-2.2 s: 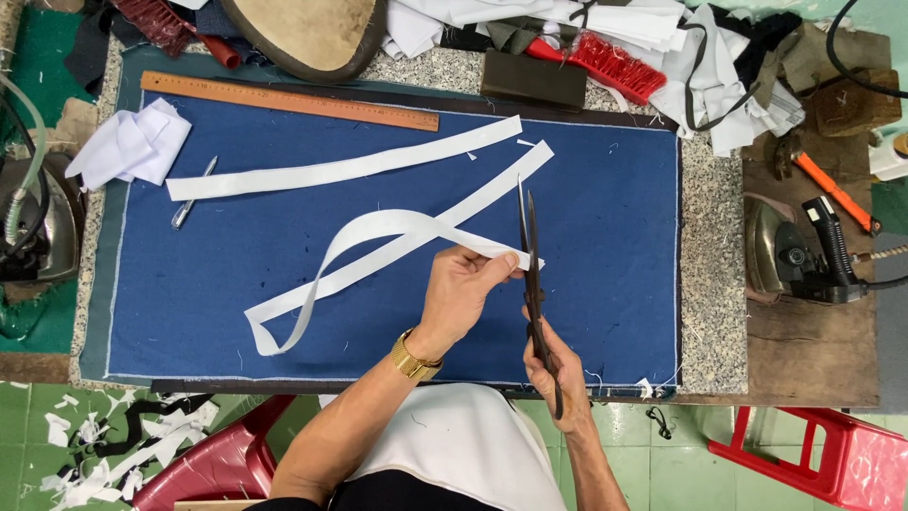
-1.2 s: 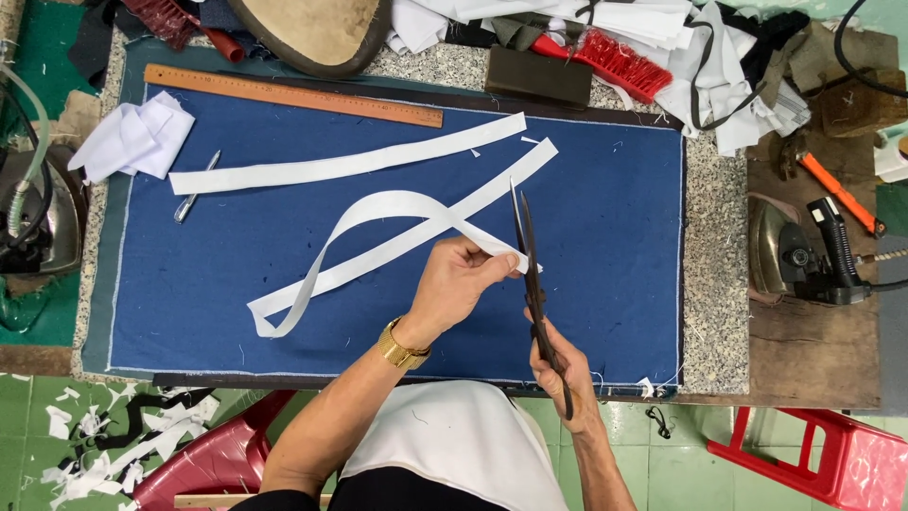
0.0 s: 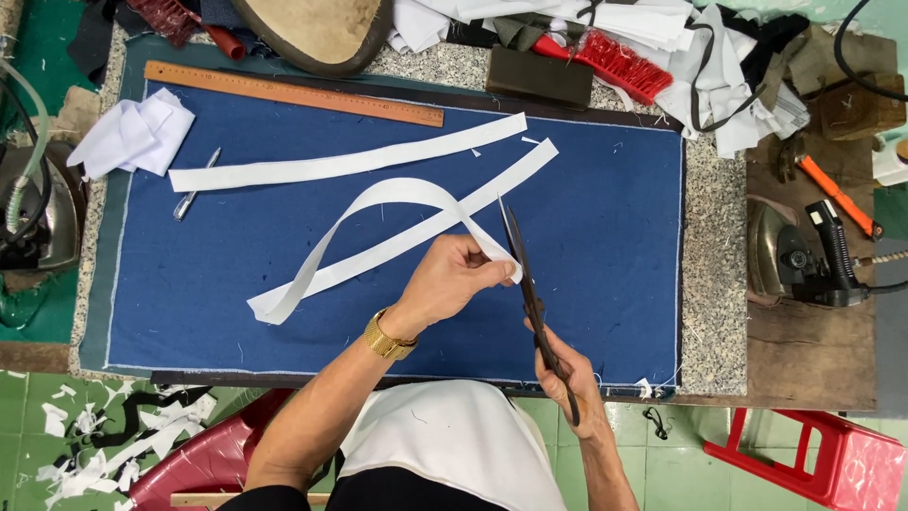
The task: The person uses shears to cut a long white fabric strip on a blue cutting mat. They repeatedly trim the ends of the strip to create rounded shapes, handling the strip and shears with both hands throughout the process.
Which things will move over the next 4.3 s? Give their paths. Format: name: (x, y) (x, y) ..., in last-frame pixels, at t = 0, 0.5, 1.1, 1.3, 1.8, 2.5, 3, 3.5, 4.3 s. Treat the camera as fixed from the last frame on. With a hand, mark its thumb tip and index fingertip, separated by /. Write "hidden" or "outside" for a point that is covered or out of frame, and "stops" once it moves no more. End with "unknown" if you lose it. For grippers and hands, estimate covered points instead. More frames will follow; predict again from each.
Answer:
large dark metal shears: (531, 298) (531, 301) (530, 302) (531, 303) (561, 284) (625, 257) stops
long white fabric strip with rounded end: (372, 196) (371, 193) (372, 190) (373, 189) (377, 192) (396, 249) (379, 258) (363, 269) (388, 251)
left hand: (511, 264)/(518, 271) (511, 267)/(514, 274) (512, 268)/(507, 283) (513, 270)/(509, 282) (505, 282)/(499, 283) (513, 222)/(518, 207) (457, 194)/(456, 188) (449, 271)/(465, 261) (510, 326)/(515, 289)
right hand: (547, 379)/(532, 316) (545, 380)/(530, 319) (545, 382)/(534, 322) (547, 382)/(534, 322) (542, 324)/(562, 296) (605, 289)/(633, 271) (500, 284)/(501, 264) (540, 356)/(538, 350) (532, 326)/(532, 306)

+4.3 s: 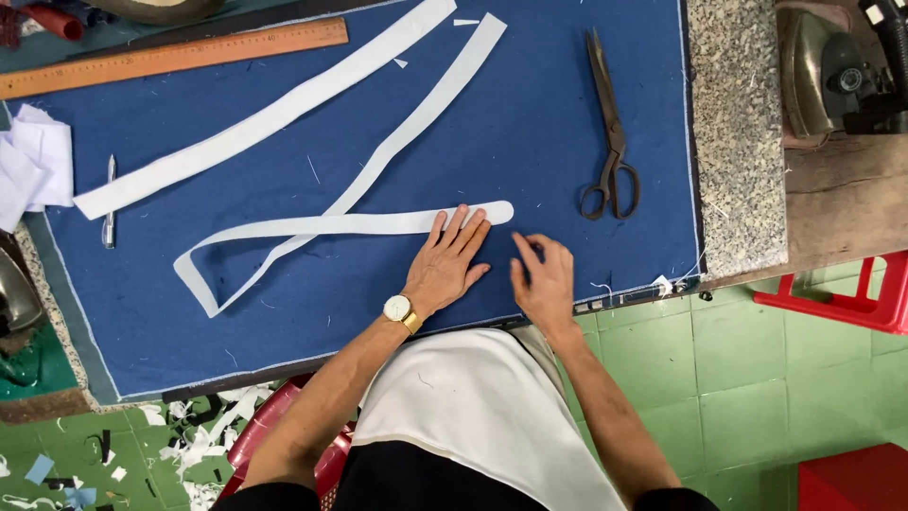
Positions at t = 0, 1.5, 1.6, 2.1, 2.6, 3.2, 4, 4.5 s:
large dark metal shears: (614, 145) (614, 145) (614, 145) (614, 145) (615, 150) (580, 187) (536, 198) (505, 258)
long white fabric strip with rounded end: (332, 223) (333, 224) (332, 226) (312, 249) (289, 269) (277, 280) (414, 397) (413, 385)
left hand: (493, 266)/(489, 222) (465, 235)/(467, 222) (462, 229)/(466, 223) (467, 226)/(464, 218) (448, 205)/(451, 205) (438, 217)/(423, 203) (463, 241)/(468, 208) (454, 235)/(444, 182)
right hand: (517, 259)/(513, 237) (519, 240)/(513, 235) (522, 239)/(514, 234) (573, 213)/(577, 197) (600, 206)/(608, 185) (561, 224)/(556, 202) (480, 267)/(504, 230) (500, 342)/(484, 266)

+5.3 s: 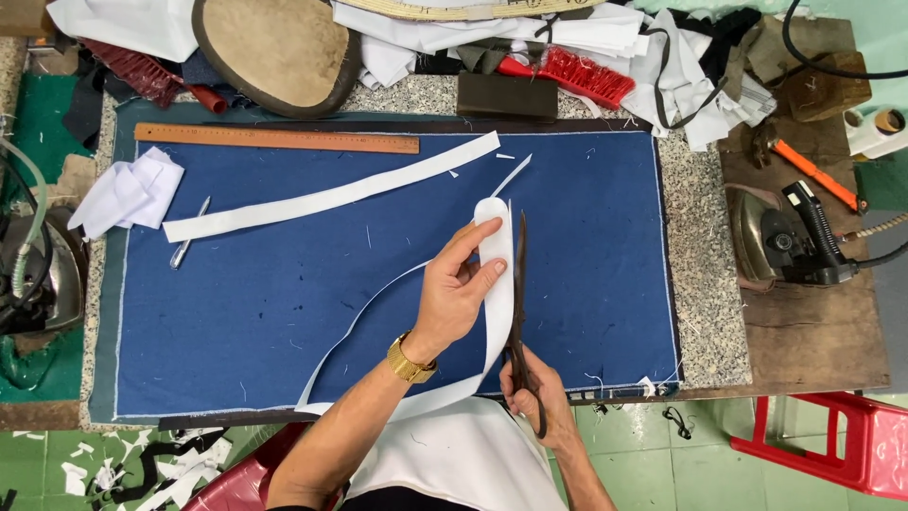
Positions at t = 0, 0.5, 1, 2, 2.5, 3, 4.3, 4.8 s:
right hand: (520, 394)/(496, 338) (510, 387)/(503, 335) (507, 383)/(500, 335) (506, 372)/(507, 334) (506, 366)/(508, 333) (512, 369)/(504, 333) (508, 365)/(503, 330) (506, 364)/(500, 330)

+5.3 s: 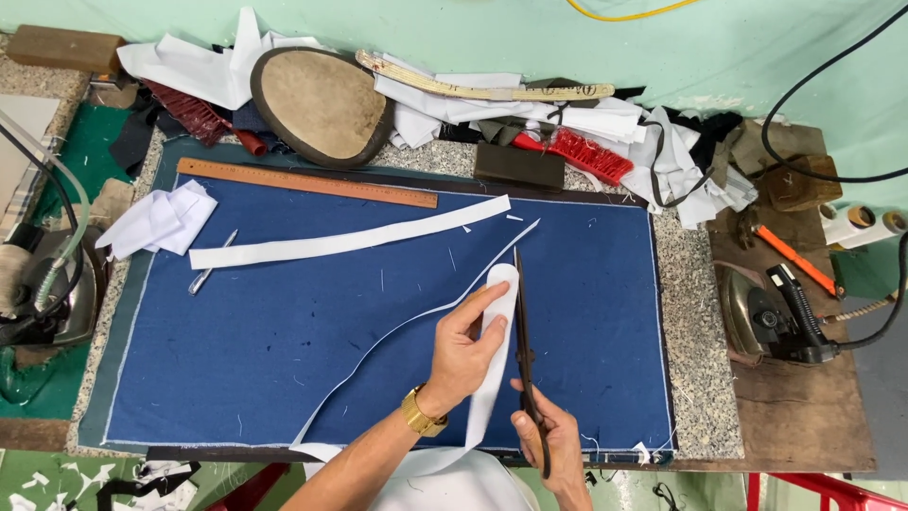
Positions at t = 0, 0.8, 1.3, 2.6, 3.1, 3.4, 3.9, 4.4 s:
large dark metal shears: (525, 362) (590, 324) (627, 273) (601, 324) (617, 328) (606, 308) (608, 327) (640, 325)
long white fabric strip with rounded end: (475, 426) (469, 400) (520, 329) (358, 291) (387, 302) (378, 290) (380, 313) (443, 322)
left hand: (502, 318)/(507, 287) (510, 304)/(495, 258) (527, 339)/(531, 278) (491, 292)/(497, 295) (507, 301)/(502, 302) (513, 293)/(512, 296) (477, 279)/(491, 291) (515, 311)/(537, 345)
right hand: (514, 413)/(512, 380) (553, 365)/(552, 345) (552, 318)/(568, 297) (568, 348)/(588, 344) (586, 358)/(590, 351) (565, 341)/(582, 329) (583, 353)/(606, 345) (539, 301)/(535, 300)

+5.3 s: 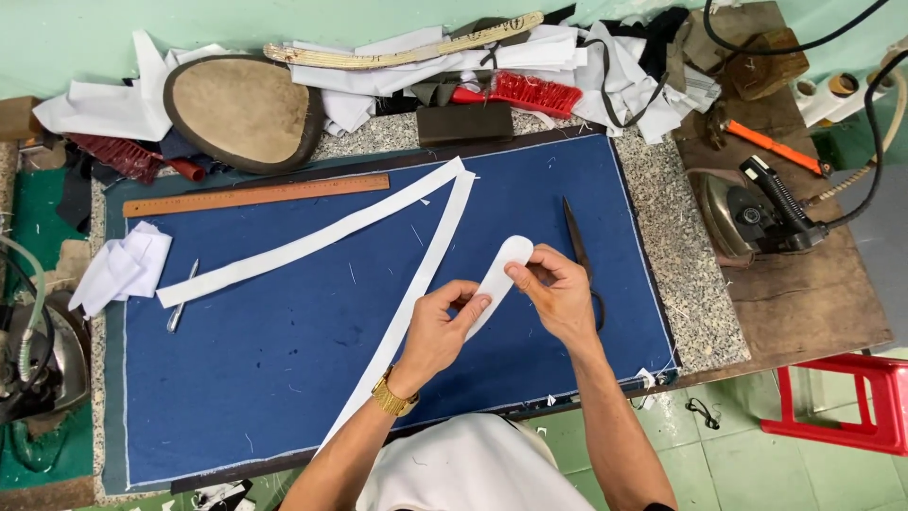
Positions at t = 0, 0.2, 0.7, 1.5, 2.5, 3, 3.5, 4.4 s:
long white fabric strip with rounded end: (411, 301) (407, 305) (478, 270) (362, 298) (338, 283) (349, 270) (343, 264) (329, 270)
left hand: (490, 299)/(489, 300) (483, 295)/(484, 294) (457, 278)/(464, 276) (493, 313)/(490, 281) (472, 284)/(473, 278) (486, 281)/(490, 285) (477, 277)/(481, 283) (462, 262)/(465, 266)
right hand: (506, 267)/(508, 265) (513, 262)/(517, 250) (511, 272)/(521, 272) (504, 301)/(515, 298) (506, 292)/(502, 289) (496, 287)/(493, 285) (498, 285)/(493, 288) (579, 316)/(588, 292)

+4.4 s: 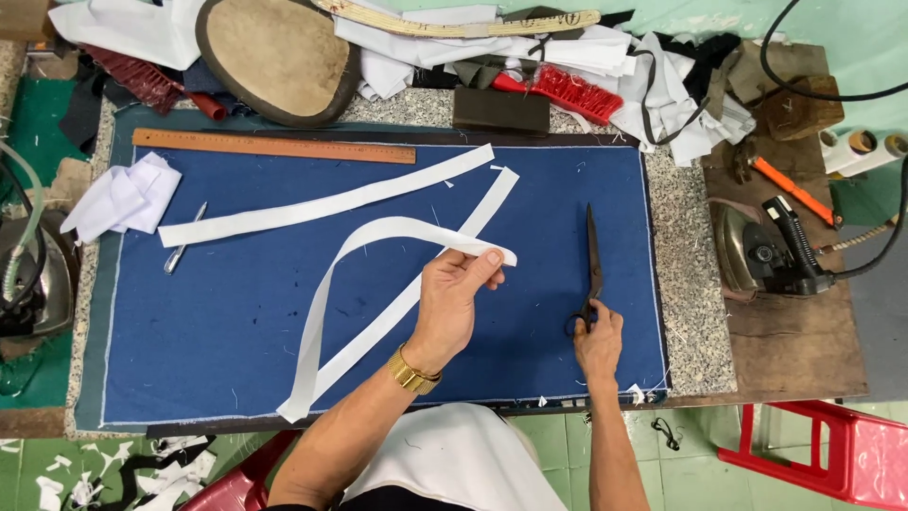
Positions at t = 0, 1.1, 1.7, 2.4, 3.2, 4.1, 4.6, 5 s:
large dark metal shears: (594, 278) (523, 291) (522, 289) (521, 287) (511, 288) stops
long white fabric strip with rounded end: (362, 237) (355, 248) (353, 250) (351, 253) (347, 257) stops
right hand: (581, 323)/(593, 301) (526, 379)/(498, 316) (523, 382)/(495, 316) (516, 377)/(497, 312) (511, 374)/(498, 312) (524, 369)/(508, 310) (513, 370)/(508, 312) (514, 365)/(511, 309)

